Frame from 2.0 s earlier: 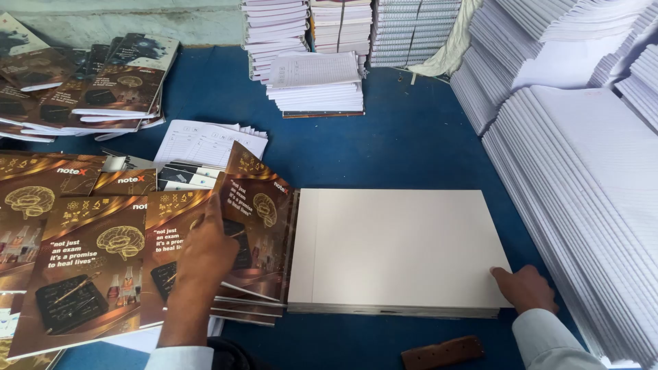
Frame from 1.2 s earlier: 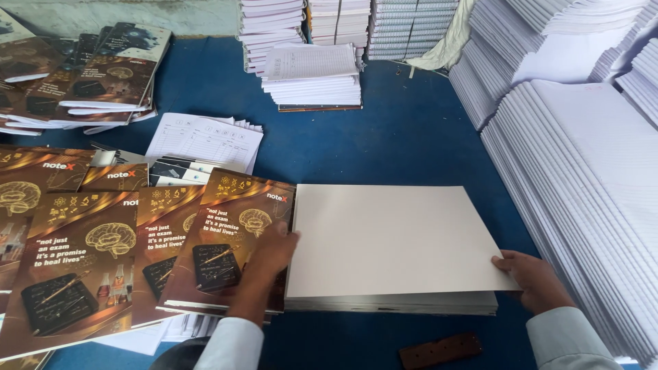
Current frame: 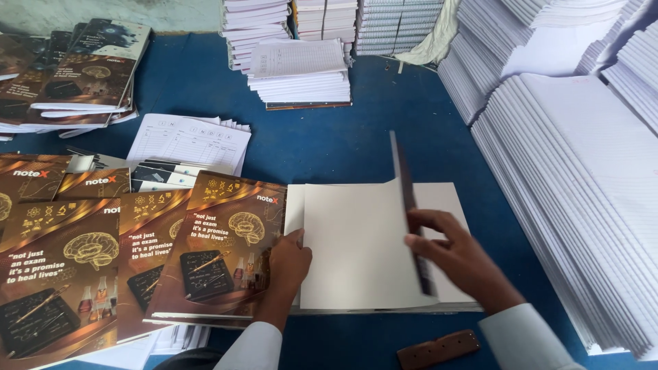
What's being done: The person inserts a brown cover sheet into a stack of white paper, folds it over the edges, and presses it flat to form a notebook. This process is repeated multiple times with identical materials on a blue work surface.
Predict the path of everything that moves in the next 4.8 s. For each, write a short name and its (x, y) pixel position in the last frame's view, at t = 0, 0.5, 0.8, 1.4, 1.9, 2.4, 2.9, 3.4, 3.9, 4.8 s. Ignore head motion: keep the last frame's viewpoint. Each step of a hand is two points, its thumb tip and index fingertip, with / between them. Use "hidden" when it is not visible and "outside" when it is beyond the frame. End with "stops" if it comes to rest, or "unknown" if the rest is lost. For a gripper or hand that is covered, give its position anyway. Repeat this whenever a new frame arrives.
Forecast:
brown noteX cover sheet: (396, 245) (372, 232) (367, 234) (364, 242) (363, 244) stops
dark brown wooden block: (438, 348) (438, 348) (438, 348) (438, 348) (438, 348) (438, 348) (438, 348) (432, 356) (422, 325) (399, 250)
left hand: (305, 250)/(302, 230) (306, 250)/(305, 238) (307, 248)/(309, 235) (313, 246)/(311, 243) (316, 248)/(312, 242) (321, 252)/(321, 247) (341, 282)/(329, 253) (344, 282)/(342, 233) (345, 270)/(351, 231) (341, 259)/(350, 231)
right hand: (410, 240)/(413, 219) (368, 250)/(359, 229) (354, 260)/(369, 198) (343, 258)/(363, 211) (342, 262)/(361, 215) (336, 260)/(361, 220) (363, 241)/(374, 222) (420, 357)/(432, 340) (438, 328)/(424, 317) (405, 255)/(399, 236)

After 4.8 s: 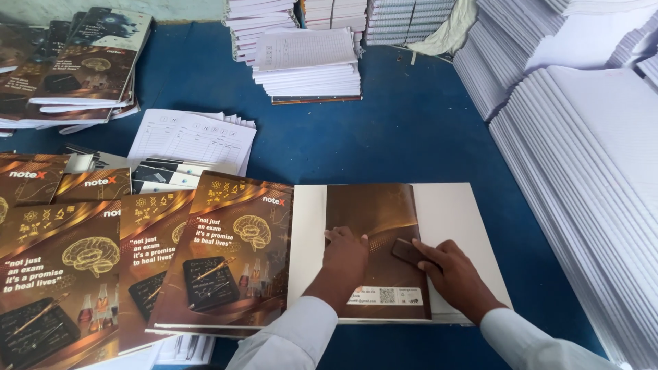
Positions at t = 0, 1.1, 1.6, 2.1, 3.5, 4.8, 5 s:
brown noteX cover sheet: (374, 250) (375, 250) (377, 254) (378, 256) (360, 247) (227, 247) (230, 245)
dark brown wooden block: (416, 256) (410, 231) (423, 310) outside outside stops
left hand: (354, 264)/(363, 234) (352, 262)/(363, 233) (363, 254)/(364, 238) (362, 255)/(366, 239) (414, 294)/(381, 229) (194, 263)/(172, 223) (249, 251)/(242, 232)
right hand: (422, 262)/(416, 241) (413, 237)/(408, 218) (427, 315)/(414, 292) outside (411, 248)/(396, 253) (475, 282)/(496, 262) (458, 280)/(487, 264)

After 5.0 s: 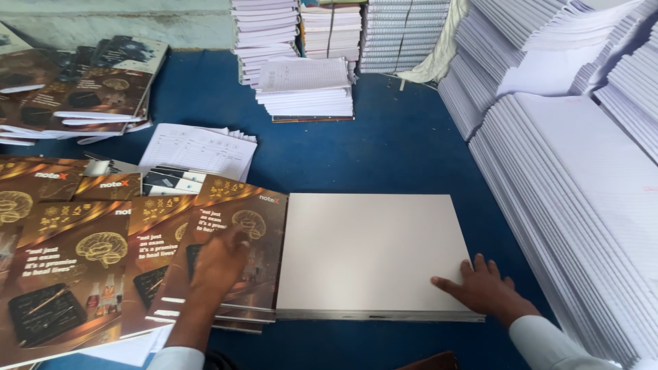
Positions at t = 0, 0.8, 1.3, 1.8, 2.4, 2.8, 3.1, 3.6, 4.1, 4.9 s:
brown noteX cover sheet: (375, 251) (375, 251) (392, 246) (403, 247) (413, 246) (381, 230) (367, 242) (366, 247) stops
left hand: (245, 246)/(239, 229) (325, 276)/(300, 254) (309, 251)/(284, 235) (304, 254)/(299, 244) (323, 258)/(319, 247) (319, 258)/(315, 247) (318, 256)/(317, 246) (318, 257)/(318, 251) (320, 257)/(320, 252) (345, 280)/(337, 259)
right hand: (434, 279)/(463, 266) (444, 267)/(473, 275) (484, 238)/(489, 235) (492, 240)/(499, 238) (441, 217)/(429, 206) (374, 241)/(380, 208) (354, 252)/(380, 207) (350, 256)/(376, 213) (349, 260)/(376, 218) (359, 250)/(379, 221)

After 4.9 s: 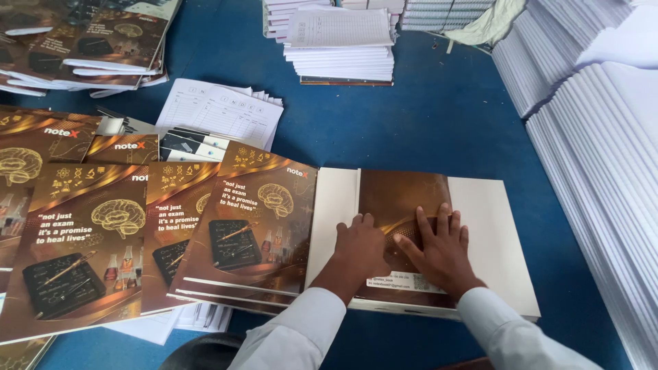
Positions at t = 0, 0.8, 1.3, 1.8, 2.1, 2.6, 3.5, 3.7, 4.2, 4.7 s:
dark brown wooden block: (468, 365) outside (443, 309) (453, 268) (448, 225) (436, 176) (453, 293) (454, 327) (462, 367) (462, 367)
left hand: (382, 273)/(372, 248) (385, 284)/(393, 229) (386, 280)/(397, 230) (387, 280)/(397, 231) (383, 268)/(396, 228) (380, 265)/(393, 229) (386, 272)/(398, 232) (388, 269)/(398, 230) (392, 259)/(398, 236) (473, 311)/(426, 243)
right hand: (398, 239)/(421, 207) outside/(446, 362) (459, 326)/(438, 317) (466, 277)/(455, 250) (459, 232)/(452, 211) (443, 184)/(441, 163) (469, 304)/(449, 280) (468, 340)/(439, 316) (463, 291)/(468, 274) (459, 267)/(449, 284)

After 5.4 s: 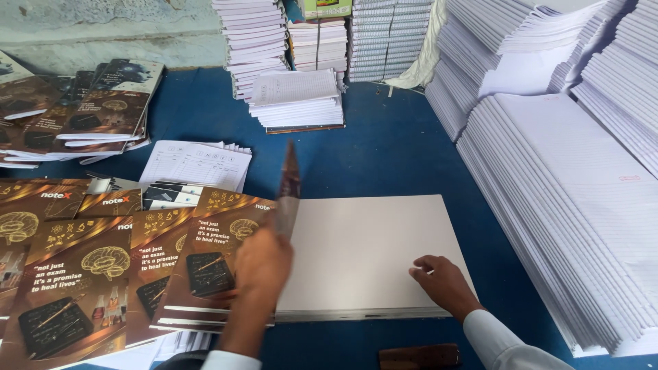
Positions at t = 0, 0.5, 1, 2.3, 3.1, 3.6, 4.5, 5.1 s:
brown noteX cover sheet: (288, 206) (236, 235) (228, 248) (222, 242) stops
brown noteX cover sheet: (370, 252) (370, 252) (370, 252) (394, 250) (392, 229) (370, 231) (364, 246) (363, 249)
left hand: (282, 236)/(271, 216) (207, 256)/(189, 236) (225, 257)/(209, 231) (306, 255)/(302, 260) (321, 257)/(307, 247) (313, 259)/(311, 243) (316, 256)/(312, 253) (310, 252)/(311, 242)
right hand: (411, 268)/(417, 264) (429, 266)/(458, 271) (435, 260)/(462, 270) (480, 235)/(483, 241) (382, 218)/(377, 216) (349, 237)/(367, 208) (336, 252)/(353, 223) (336, 255)/(355, 228)

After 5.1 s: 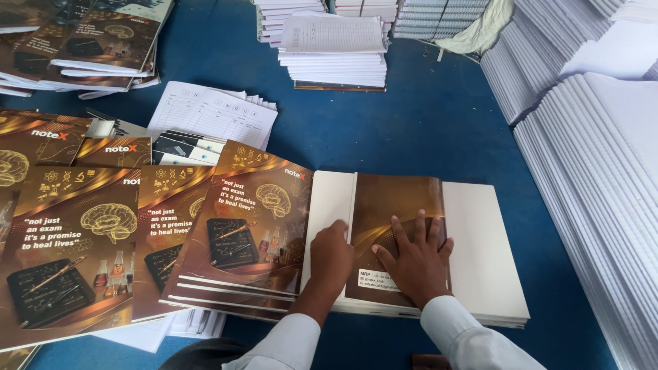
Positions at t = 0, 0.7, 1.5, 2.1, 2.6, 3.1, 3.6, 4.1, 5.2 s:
dark brown wooden block: (434, 362) (434, 362) outside (431, 296) (432, 242) (431, 189) (428, 194) (442, 286) (455, 347)
left hand: (344, 240)/(347, 229) (377, 276)/(367, 245) (385, 267)/(394, 227) (377, 277)/(391, 228) (376, 261)/(388, 226) (375, 261)/(389, 228) (376, 256)/(389, 227) (382, 256)/(393, 229) (416, 279)/(411, 246)
right hand: (375, 248)/(397, 218) (394, 242)/(407, 222) outside/(451, 359) (452, 306)/(440, 282) (448, 250)/(440, 230) (442, 196)/(438, 179) (441, 195)/(434, 185) (461, 294)/(449, 278) (448, 274)/(446, 279)

